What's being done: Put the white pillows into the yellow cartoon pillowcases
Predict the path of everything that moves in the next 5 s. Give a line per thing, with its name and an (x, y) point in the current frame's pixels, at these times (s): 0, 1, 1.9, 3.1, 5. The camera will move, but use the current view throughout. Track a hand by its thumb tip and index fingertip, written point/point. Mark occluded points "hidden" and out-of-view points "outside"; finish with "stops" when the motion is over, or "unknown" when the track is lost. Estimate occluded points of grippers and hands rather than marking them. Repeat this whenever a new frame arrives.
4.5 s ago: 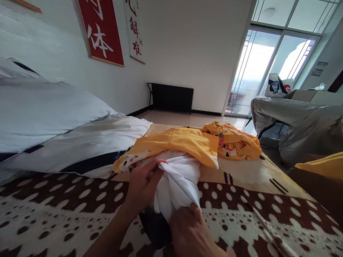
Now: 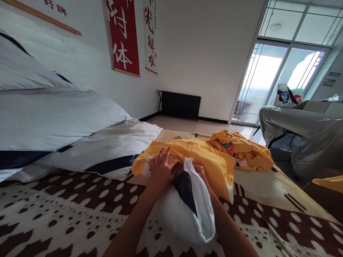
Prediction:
white pillow with navy stripe: (183, 200) (190, 207) (184, 216) (175, 225) (184, 211)
yellow rabbit pillowcase: (188, 157) (192, 171) (189, 168) (191, 170) (190, 163)
left hand: (175, 167)/(176, 166) (181, 169)/(179, 168) (177, 175)/(174, 184) (186, 171)/(185, 171) (173, 174)/(181, 171)
right hand: (186, 167)/(190, 175) (150, 255)/outside (190, 180)/(192, 194) (175, 197)/(177, 211) (199, 192)/(188, 180)

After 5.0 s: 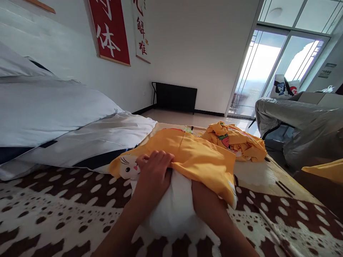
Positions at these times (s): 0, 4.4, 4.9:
yellow rabbit pillowcase: (182, 156) (166, 173) (158, 177)
right hand: (192, 185)/(181, 173) (176, 165)/(177, 166) (224, 201)/(217, 200)

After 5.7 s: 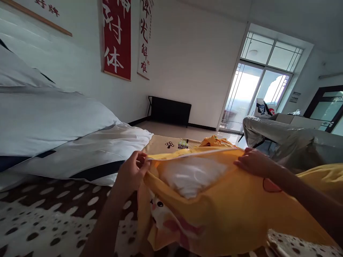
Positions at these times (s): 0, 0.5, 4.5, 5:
white pillow with navy stripe: (192, 177) (204, 184) (217, 256) (204, 236)
yellow rabbit pillowcase: (212, 201) (213, 214) (210, 204) (204, 173)
left hand: (153, 160)/(149, 157) (208, 219)/(198, 213) unknown
right hand: (236, 164)/(245, 169) (252, 176)/(259, 190) (284, 169)/(285, 179) (334, 120)/(340, 128)

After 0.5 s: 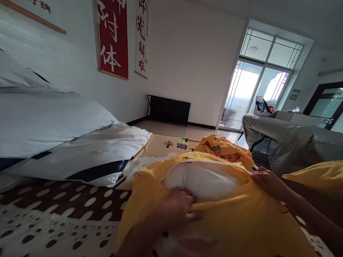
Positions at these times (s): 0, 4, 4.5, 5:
white pillow with navy stripe: (201, 183) (213, 255) (200, 235) (215, 215)
yellow rabbit pillowcase: (209, 213) (206, 203) (201, 172) (226, 167)
right hand: (249, 174)/(256, 188) (281, 167)/(282, 177) (331, 117)/(337, 125) (341, 104)/outside

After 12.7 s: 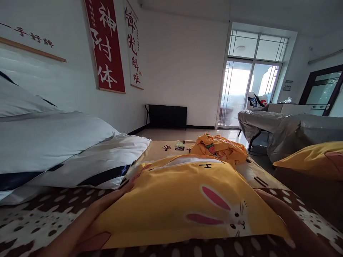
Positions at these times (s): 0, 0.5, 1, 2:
white pillow with navy stripe: (185, 161) (186, 166) (187, 171) (198, 173)
yellow rabbit pillowcase: (185, 201) (186, 197) (186, 214) (194, 211)
right hand: (250, 191)/(246, 192) (250, 187)/(245, 182) (239, 170)/(238, 166) (218, 155)/(219, 162)

